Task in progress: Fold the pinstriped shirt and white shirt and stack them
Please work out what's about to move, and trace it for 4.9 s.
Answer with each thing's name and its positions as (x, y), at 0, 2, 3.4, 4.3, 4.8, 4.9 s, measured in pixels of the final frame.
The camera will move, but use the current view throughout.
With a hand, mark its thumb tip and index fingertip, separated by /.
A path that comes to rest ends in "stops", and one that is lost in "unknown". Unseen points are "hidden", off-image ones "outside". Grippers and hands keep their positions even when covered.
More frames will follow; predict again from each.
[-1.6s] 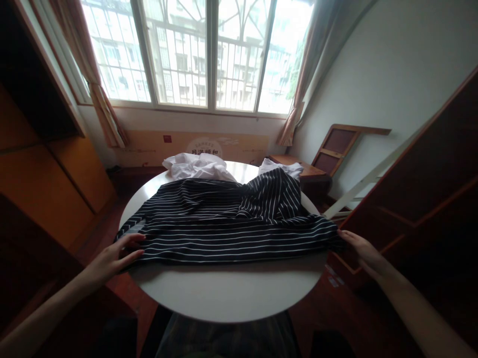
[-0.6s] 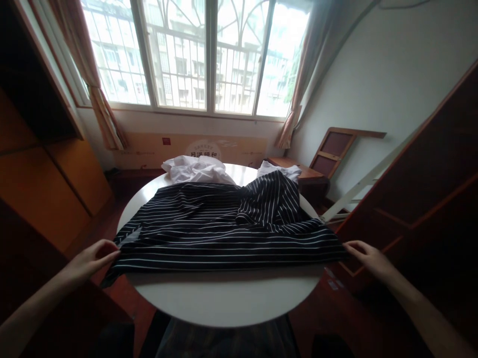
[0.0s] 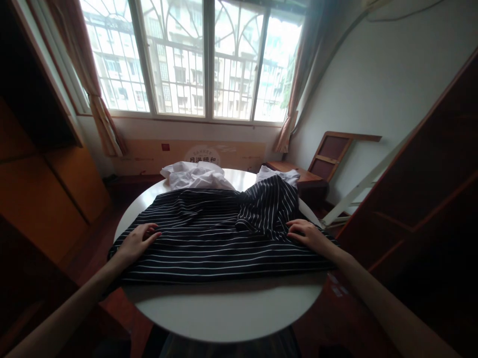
black pinstriped shirt: (223, 237) (225, 244) (223, 248) (223, 248) (223, 237) (222, 237)
left hand: (161, 233)/(158, 228) (140, 236)/(144, 231) (157, 211)/(154, 213) (155, 246)/(170, 237) (150, 193)/(157, 191) (153, 189)/(159, 185)
right hand: (288, 234)/(290, 237) (311, 228)/(310, 226) (301, 206)/(306, 210) (324, 238)/(307, 234) (302, 190)/(295, 193) (300, 189)/(291, 191)

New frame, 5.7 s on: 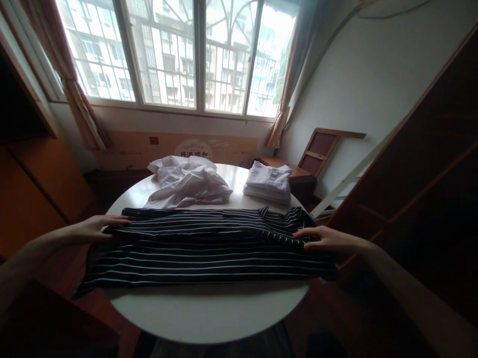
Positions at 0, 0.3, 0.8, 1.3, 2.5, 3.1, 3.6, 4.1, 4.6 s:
black pinstriped shirt: (211, 248) (215, 246) (216, 249) (215, 248) (226, 244) (260, 243) (262, 242) (239, 255) (243, 254)
left hand: (137, 216)/(142, 207) (183, 225)/(185, 210) (170, 227)/(171, 213) (179, 228)/(175, 216) (159, 212)/(156, 211) (226, 212)/(227, 206) (213, 226)/(204, 209) (183, 232)/(182, 214) (245, 198)/(238, 180)
right hand: (305, 236)/(294, 234) (255, 225)/(252, 212) (303, 214)/(303, 212) (306, 195)/(305, 191) (238, 231)/(230, 222) (260, 210)/(253, 216) (251, 226)/(249, 214) (223, 251)/(221, 231) (243, 224)/(238, 223)

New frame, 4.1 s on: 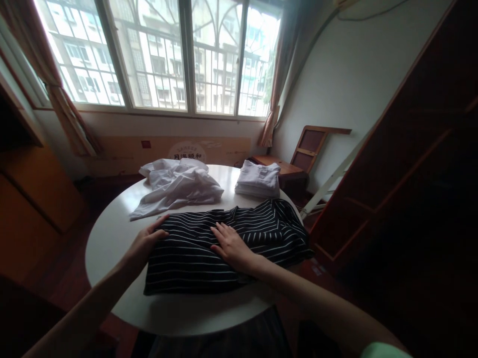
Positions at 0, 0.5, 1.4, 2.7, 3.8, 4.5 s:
black pinstriped shirt: (226, 250) (228, 248) (222, 240) (220, 242) (216, 238) (216, 239)
left hand: (171, 231)/(170, 214) (226, 195)/(221, 179) (206, 273)/(223, 260) (199, 210)/(203, 208) (186, 212)/(182, 216) (243, 227)/(254, 233)
right hand: (210, 247)/(210, 229) (229, 220)/(224, 220) (260, 222)/(251, 217) (248, 199)/(245, 198) (240, 208)/(243, 214) (255, 244)/(256, 240)

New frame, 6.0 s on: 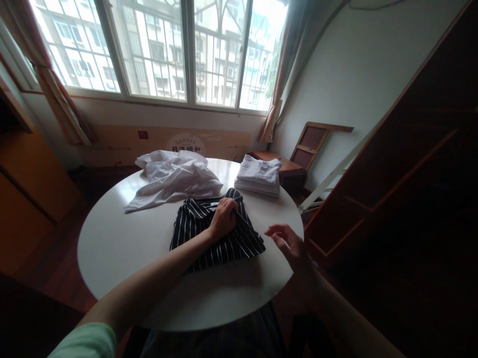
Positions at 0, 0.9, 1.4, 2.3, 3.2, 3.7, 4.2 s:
left hand: (230, 214)/(235, 214) (234, 213)/(241, 212) (183, 210)/(180, 212) (177, 243)/(183, 244) (193, 217)/(188, 227) (196, 204)/(195, 208) (187, 200)/(186, 204)
right hand: (271, 237)/(267, 231) (249, 248)/(249, 242) (249, 244)/(249, 239) (253, 240)/(250, 242) (246, 217)/(249, 230) (243, 204)/(243, 208) (246, 199)/(248, 203)

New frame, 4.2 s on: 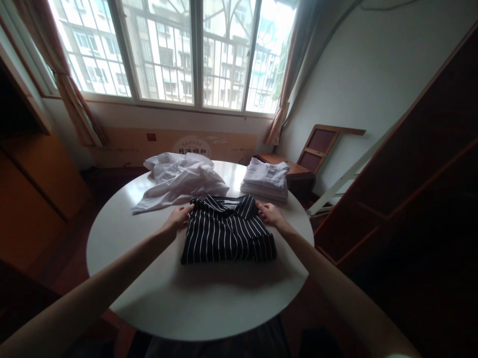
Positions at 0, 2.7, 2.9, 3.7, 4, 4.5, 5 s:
black pinstriped shirt: (227, 232) (270, 166) (270, 166) (264, 168) stops
loose white shirt: (182, 181) (182, 181) (182, 181) (182, 181) (176, 179) (202, 213) (214, 261)
left hand: (195, 204)/(193, 207) (254, 169)/(249, 166) (248, 169)/(246, 167) (235, 183)/(236, 173) (205, 191)/(205, 183) (225, 254)/(234, 247) (174, 202)/(172, 189)
right hand: (254, 204)/(255, 208) (281, 166)/(283, 166) (286, 161)/(285, 166) (258, 171)/(260, 170) (251, 177)/(249, 169) (224, 201)/(224, 197) (239, 234)/(229, 239)

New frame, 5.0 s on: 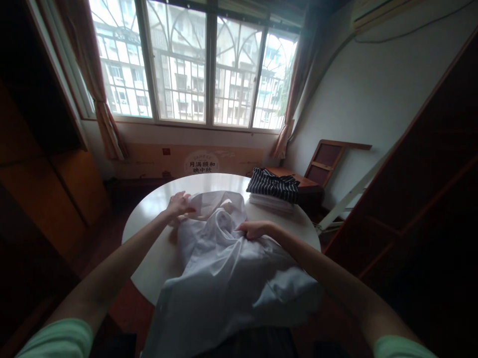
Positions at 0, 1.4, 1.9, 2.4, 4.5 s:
loose white shirt: (228, 264) (241, 235) (234, 239) (244, 254) (231, 272)
left hand: (194, 210)/(192, 199) (165, 198)/(161, 192) (214, 245)/(215, 243) (165, 217)/(165, 217) (201, 206)/(203, 208)
right hand: (250, 239)/(242, 243) (325, 204)/(319, 202) (265, 227)/(264, 220) (305, 234)/(306, 239) (293, 254)/(288, 250)

